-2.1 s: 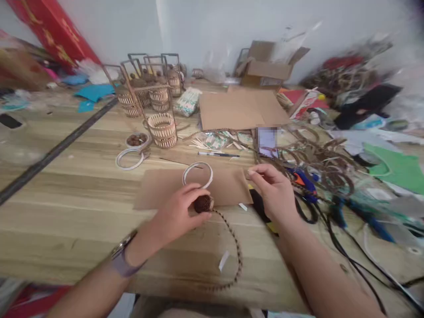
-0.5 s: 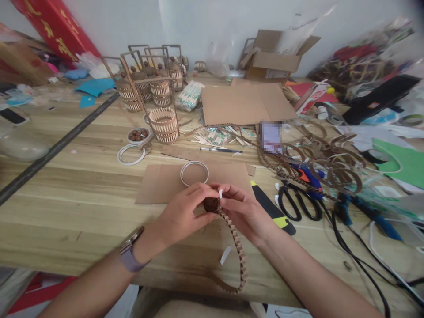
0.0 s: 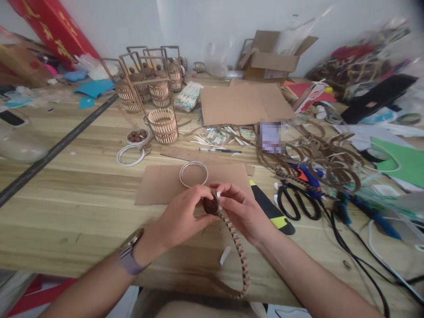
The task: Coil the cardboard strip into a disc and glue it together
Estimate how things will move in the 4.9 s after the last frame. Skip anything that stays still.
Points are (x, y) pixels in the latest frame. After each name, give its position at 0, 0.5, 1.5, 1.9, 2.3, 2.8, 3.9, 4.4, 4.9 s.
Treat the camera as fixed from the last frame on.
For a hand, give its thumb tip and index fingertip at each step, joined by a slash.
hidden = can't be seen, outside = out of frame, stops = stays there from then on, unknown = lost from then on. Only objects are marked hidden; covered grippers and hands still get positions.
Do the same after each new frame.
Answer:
left hand: (217, 215)/(214, 203) (213, 212)/(207, 207) (216, 211)/(223, 194) (213, 205)/(218, 188) (214, 207)/(218, 192) stops
right hand: (218, 198)/(219, 195) (216, 200)/(215, 174) (220, 199)/(216, 190) (221, 199)/(218, 203) (223, 201)/(220, 206) (222, 201)/(220, 207) (223, 199)/(219, 203) (222, 201)/(217, 203) (222, 201)/(222, 207)

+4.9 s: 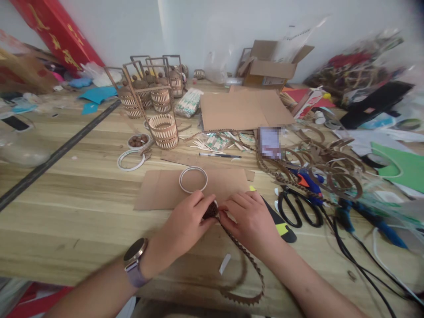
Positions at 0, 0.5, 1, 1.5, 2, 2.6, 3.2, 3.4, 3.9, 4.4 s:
coiled corrugated cardboard strip: (211, 210) (211, 210) (209, 208) (211, 208) (210, 206) (213, 205) (212, 209) (212, 209) (207, 198) (209, 199)
small white tape piece: (216, 204) (216, 203) (215, 200) (215, 200) (215, 198) (223, 198) (260, 171) (273, 172) hidden hidden
left hand: (210, 213)/(216, 199) (209, 216)/(214, 200) (209, 213)/(213, 197) (211, 213)/(214, 197) (211, 210)/(213, 196) (211, 209)/(219, 194) (214, 217)/(216, 195) (213, 217)/(214, 196) (213, 208)/(205, 182) (216, 208)/(208, 184)
right hand: (222, 207)/(221, 213) (227, 204)/(226, 211) (220, 205)/(218, 208) (222, 204)/(219, 209) (222, 203)/(222, 209) (230, 195)/(230, 202) (268, 173)/(267, 172) (279, 171)/(280, 169) (256, 175)/(251, 172) (214, 204)/(215, 206)

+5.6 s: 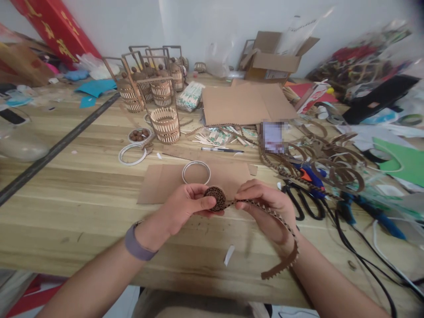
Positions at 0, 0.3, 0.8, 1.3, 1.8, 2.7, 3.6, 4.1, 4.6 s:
coiled corrugated cardboard strip: (215, 200) (219, 208) (220, 216) (221, 220) (216, 209) (221, 196) (220, 196) (220, 201) (219, 197)
left hand: (221, 200)/(218, 199) (226, 212)/(222, 210) (227, 222)/(223, 218) (229, 227)/(224, 222) (219, 217)/(210, 223) (216, 196)/(220, 196) (215, 194)/(221, 194) (213, 203)/(214, 211) (210, 193)/(218, 185)
right hand: (231, 203)/(234, 202) (229, 210)/(234, 206) (229, 217)/(233, 209) (230, 218)/(229, 213) (221, 208)/(222, 215) (227, 197)/(225, 202) (227, 195)/(227, 203) (225, 200)/(224, 206) (225, 196)/(228, 206)

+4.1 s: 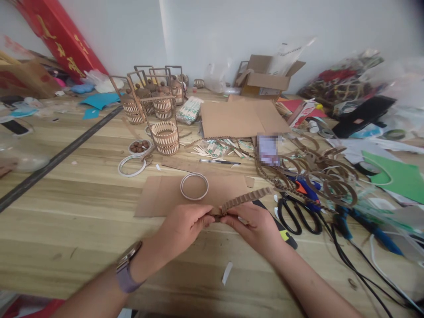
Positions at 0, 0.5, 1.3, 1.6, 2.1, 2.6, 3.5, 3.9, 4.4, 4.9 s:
coiled corrugated cardboard strip: (217, 214) (216, 210) (214, 212) (197, 191) (191, 185) (208, 226) (209, 218) (211, 222) (207, 209) (211, 208)
white double-sided tape roll: (194, 186) (194, 186) (194, 186) (194, 186) (191, 191) (209, 194) (205, 188) (207, 191) (197, 183) (197, 183)
small white tape piece: hidden hidden hidden hidden hidden hidden (223, 189) (225, 195) (234, 193) (221, 209)
left hand: (210, 216)/(211, 224) (207, 206)/(215, 198) (213, 217)/(221, 200) (203, 199)/(202, 182) (195, 191)/(192, 174) (215, 242)/(219, 219) (214, 228)/(215, 205) (215, 231)/(219, 211) (206, 217)/(212, 199) (213, 217)/(217, 196)
right hand: (222, 214)/(221, 219) (222, 209)/(225, 219) (214, 214)/(219, 222) (214, 213)/(212, 216) (193, 198)/(189, 195) (227, 198)/(218, 199) (231, 196)/(224, 191) (227, 196)/(223, 198) (237, 193)/(236, 193) (224, 208)/(223, 207)

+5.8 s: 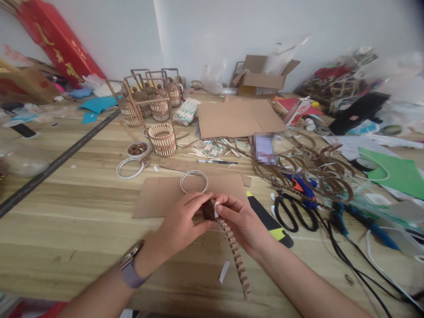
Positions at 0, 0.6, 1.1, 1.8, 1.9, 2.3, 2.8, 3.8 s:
right hand: (216, 206)/(218, 206) (213, 208)/(215, 188) (213, 213)/(208, 204) (218, 209)/(214, 210) (218, 209)/(214, 210) (217, 210)/(214, 213) stops

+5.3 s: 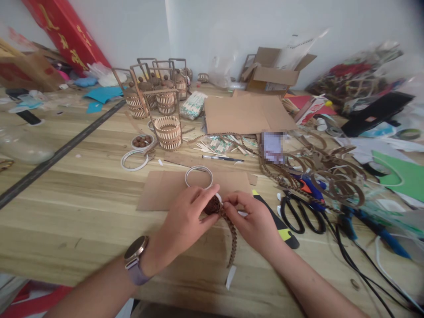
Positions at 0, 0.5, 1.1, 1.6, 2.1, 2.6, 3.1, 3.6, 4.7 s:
small white tape piece: (219, 199) (219, 200) (259, 177) hidden hidden hidden hidden hidden hidden
left hand: (213, 208)/(219, 188) (212, 208)/(213, 194) (210, 210)/(216, 193) (210, 208)/(212, 190) (210, 208)/(215, 191) (216, 212)/(226, 200) (212, 210)/(225, 195) (212, 205)/(218, 187) (210, 210)/(225, 200)
right hand: (227, 202)/(222, 209) (225, 203)/(222, 208) (264, 180)/(260, 179) (232, 217)/(234, 213) (238, 214)/(228, 214) (231, 205)/(229, 208) (223, 205)/(223, 213) (221, 205)/(226, 219) (221, 207)/(227, 221)

